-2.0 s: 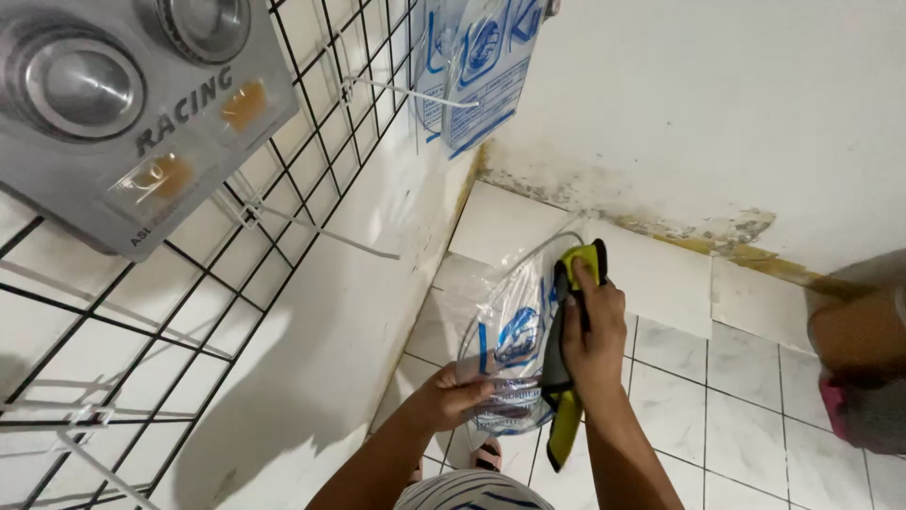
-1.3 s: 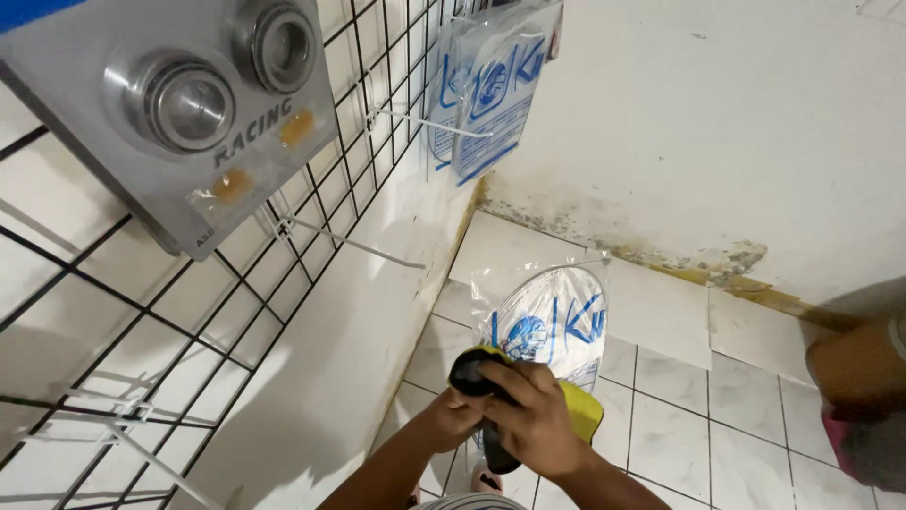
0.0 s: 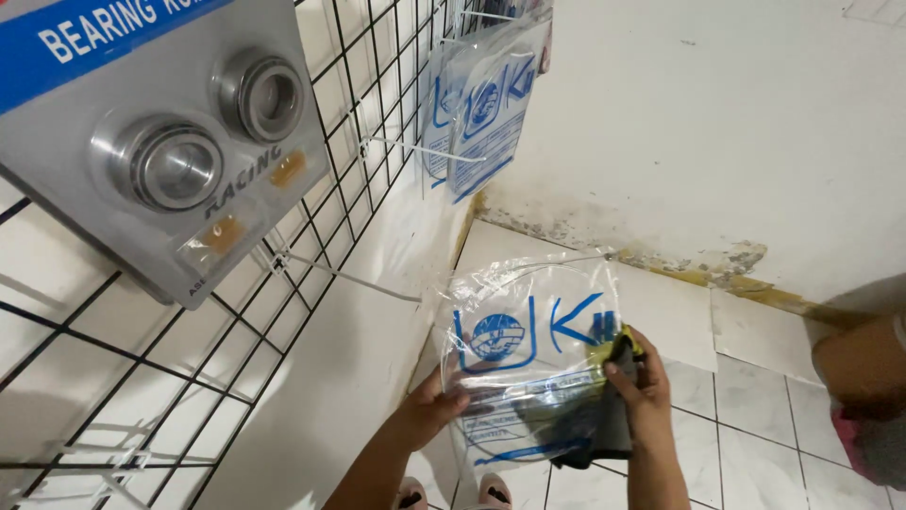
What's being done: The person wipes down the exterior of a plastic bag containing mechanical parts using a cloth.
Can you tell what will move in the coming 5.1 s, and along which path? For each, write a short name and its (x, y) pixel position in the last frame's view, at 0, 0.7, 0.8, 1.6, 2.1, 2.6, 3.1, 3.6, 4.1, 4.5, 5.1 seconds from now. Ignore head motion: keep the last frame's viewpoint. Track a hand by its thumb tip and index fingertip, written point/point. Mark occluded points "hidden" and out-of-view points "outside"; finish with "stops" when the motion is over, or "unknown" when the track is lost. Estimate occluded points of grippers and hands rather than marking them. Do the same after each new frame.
clear plastic parts bag with blue print: (529, 360) (540, 400) (545, 396) (555, 356) (550, 345) (545, 344) (534, 335) (533, 337) (504, 356) (519, 358) (509, 358)
yellow and gray cloth: (597, 408) (622, 381) (621, 373) (545, 363) (550, 342) (553, 341) (542, 357) (530, 366) (540, 394) (555, 367) (560, 377)
left hand: (464, 401)/(467, 352) (491, 408)/(506, 358) (487, 402)/(503, 353) (500, 374)/(508, 332) (508, 365)/(514, 321) (497, 360)/(498, 318) (489, 364)/(490, 314) (480, 380)/(486, 336) (468, 388)/(476, 346) (476, 395)/(488, 357) (473, 390)/(488, 358)
right hand: (606, 372)/(624, 331) (620, 385)/(606, 345) (618, 379)/(602, 336) (532, 343)/(535, 306) (542, 313)/(540, 275) (540, 319)/(541, 281) (539, 328)/(534, 294) (528, 350)/(519, 315) (545, 343)/(541, 313) (554, 336)/(551, 302) (555, 320)/(549, 290)

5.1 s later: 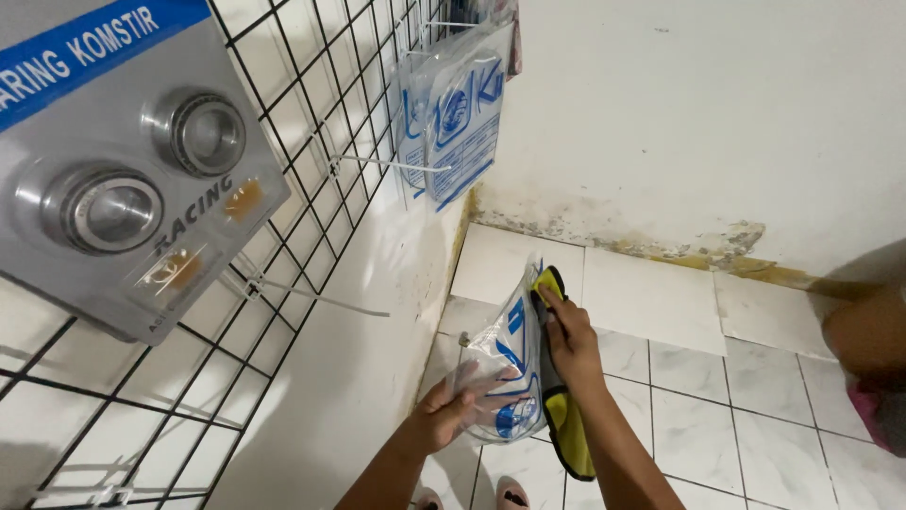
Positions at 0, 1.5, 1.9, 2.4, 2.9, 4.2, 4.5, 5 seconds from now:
clear plastic parts bag with blue print: (503, 361) (515, 298) (539, 303) (513, 305) (524, 306) (483, 344) (553, 339) (504, 384)
yellow and gray cloth: (558, 375) (481, 386) (486, 387) (484, 395) (481, 395) (532, 349) (476, 403) (550, 399)
left hand: (469, 397)/(480, 363) (463, 351)/(470, 307) (465, 358)/(477, 320) (458, 377)/(454, 329) (474, 388)/(471, 350) (449, 376)/(437, 341) (468, 389)/(481, 385) (482, 416)/(494, 363)
right hand: (549, 319)/(539, 289) (489, 379)/(471, 344) (496, 388)/(477, 358) (488, 391)/(475, 365) (490, 389)/(472, 361) (534, 317)/(526, 285) (470, 391)/(447, 377) (574, 329)/(549, 304)

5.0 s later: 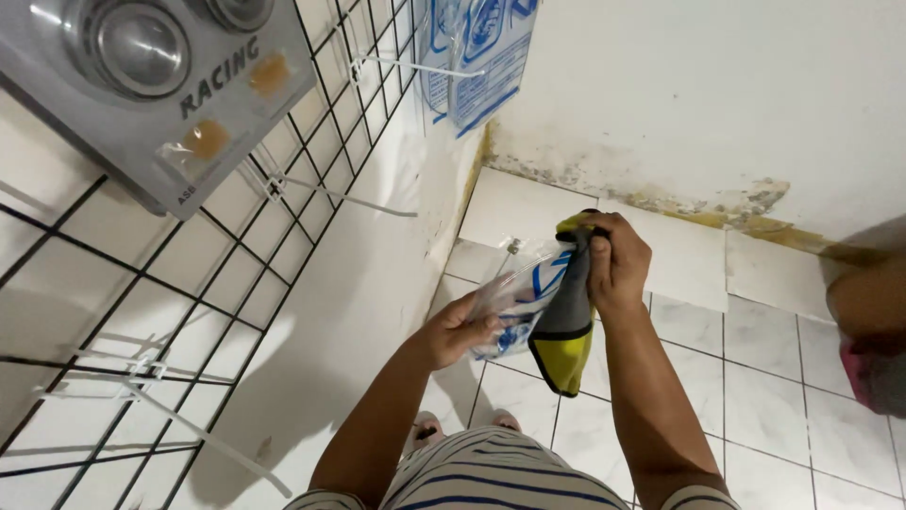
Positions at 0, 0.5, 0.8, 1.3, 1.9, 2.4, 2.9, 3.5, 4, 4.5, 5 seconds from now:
clear plastic parts bag with blue print: (521, 295) (528, 304) (541, 266) (523, 262) (524, 253) (499, 260) (503, 272) (517, 273) (527, 258) (524, 264) (494, 292)
yellow and gray cloth: (568, 309) (577, 305) (579, 267) (531, 291) (643, 267) (502, 291) (582, 291) (569, 284) (612, 276) (587, 270) (559, 297)
left hand: (497, 325)/(511, 278) (516, 278)/(527, 258) (512, 253)/(524, 235) (509, 255)/(518, 242) (463, 233)/(474, 219) (480, 249)/(498, 237) (451, 235)/(446, 196) (500, 262)/(507, 258) (477, 252)/(482, 249) (501, 264)/(498, 228) (546, 259)/(555, 250)
right hand: (600, 240)/(576, 218) (592, 255)/(580, 238) (629, 246)/(622, 214) (542, 258)/(557, 214) (679, 253)/(700, 221) (539, 259)/(539, 225) (602, 257)/(590, 229) (610, 255)/(592, 230) (644, 243)/(671, 205) (598, 248)/(619, 225) (568, 284)/(603, 245)

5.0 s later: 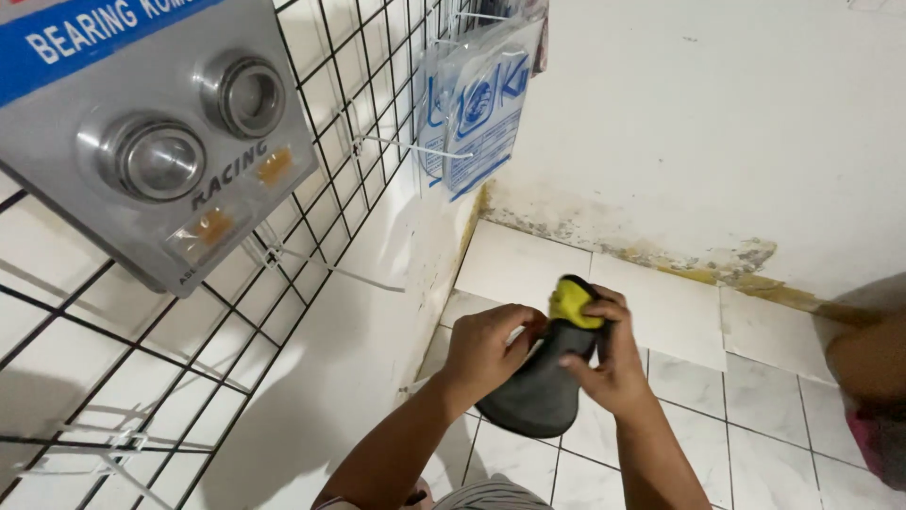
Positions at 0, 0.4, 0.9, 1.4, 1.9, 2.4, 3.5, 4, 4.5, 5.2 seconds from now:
clear plastic parts bag with blue print: (481, 363) (502, 343) (527, 343) (492, 346) (483, 348) (482, 347) (493, 357) (493, 351) (489, 353) (417, 359)
yellow and gray cloth: (545, 368) (547, 363) (611, 348) (524, 369) (614, 350) (500, 375) (551, 379) (536, 379) (530, 385) (512, 380)
left hand: (531, 330)/(540, 322) (506, 317)/(512, 313) (499, 309)/(504, 306) (482, 313)/(489, 313) (445, 301)/(447, 296) (477, 324)/(486, 324) (486, 339)/(489, 330) (493, 345)/(492, 322) (505, 331)/(510, 324) (517, 328)/(521, 325)
right hand: (553, 356)/(587, 318) (570, 342)/(575, 316) (621, 338)/(644, 299) (553, 341)/(555, 311) (631, 355)/(634, 319) (536, 355)/(535, 319) (587, 351)/(578, 325) (544, 356)/(547, 324) (541, 364)/(539, 330) (527, 349)/(532, 315)

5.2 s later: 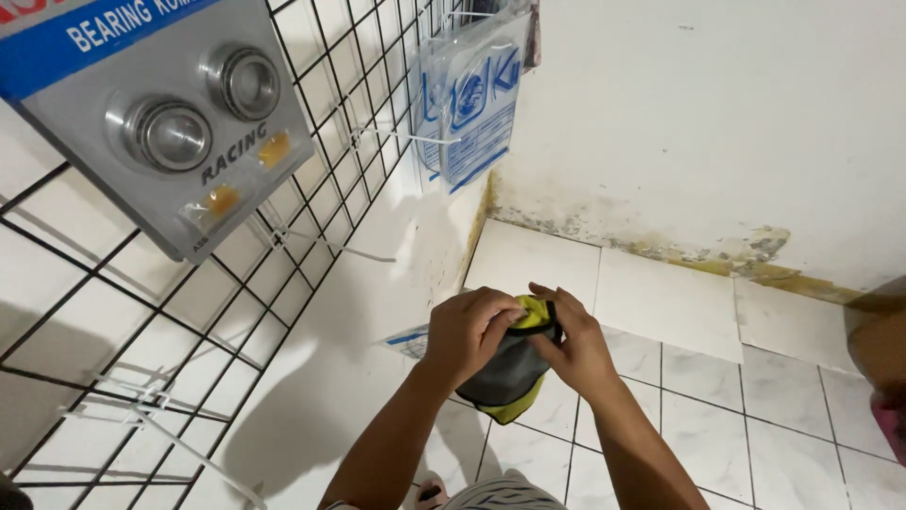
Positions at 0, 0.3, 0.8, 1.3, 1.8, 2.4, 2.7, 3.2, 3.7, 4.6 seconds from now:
clear plastic parts bag with blue print: (419, 343) (476, 325) (507, 326) (485, 320) (511, 322) (487, 345) (501, 334) (490, 344) (488, 363) (492, 330)
yellow and gray cloth: (512, 363) (539, 361) (576, 349) (531, 354) (556, 351) (585, 348) (593, 340) (574, 365) (550, 376) (610, 357)
left hand: (514, 309)/(517, 307) (455, 283)/(459, 286) (507, 298)/(508, 296) (449, 285)/(455, 287) (524, 328)/(522, 275) (471, 327)/(471, 319) (472, 323)/(475, 317) (465, 327)/(467, 324) (519, 326)/(523, 323) (469, 293)/(472, 291)
right hand: (526, 333)/(530, 299) (560, 343)/(554, 322) (572, 315)/(583, 277) (558, 331)/(561, 303) (552, 334)/(562, 302) (602, 338)/(605, 313) (605, 309)/(621, 270) (577, 333)/(575, 309) (553, 341)/(551, 317) (607, 331)/(608, 300)

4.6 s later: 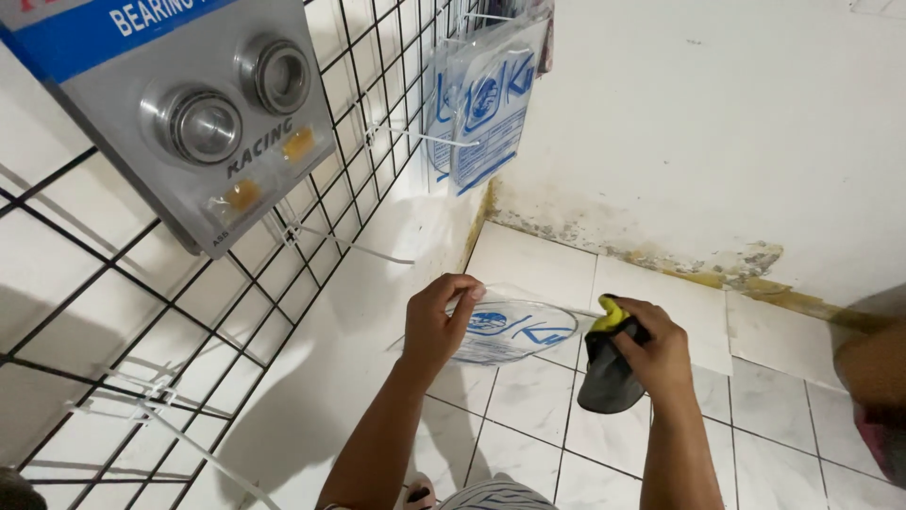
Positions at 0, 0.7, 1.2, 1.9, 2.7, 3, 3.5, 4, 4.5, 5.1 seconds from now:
clear plastic parts bag with blue print: (498, 329) (481, 325) (496, 326) (491, 319) (498, 374) (493, 358) (490, 324) (516, 348) (553, 317) (537, 304)
yellow and gray cloth: (612, 361) (576, 364) (580, 358) (557, 344) (552, 370) (550, 366) (584, 388) (565, 381) (614, 374) (592, 353)
left hand: (477, 291)/(480, 289) (454, 293)/(460, 294) (433, 279)/(438, 280) (417, 283)/(395, 253) (531, 319)/(530, 313) (536, 312)/(532, 308) (479, 271)/(475, 272) (562, 308)/(561, 306) (477, 303)/(495, 263) (471, 347)/(474, 297)
right hand: (610, 336)/(613, 305) (571, 337)/(564, 314) (607, 319)/(608, 306) (572, 306)/(575, 289) (545, 340)/(541, 328) (546, 337)/(542, 321) (587, 362)/(579, 337) (570, 349)/(562, 328) (652, 319)/(645, 314) (618, 295)/(614, 288)

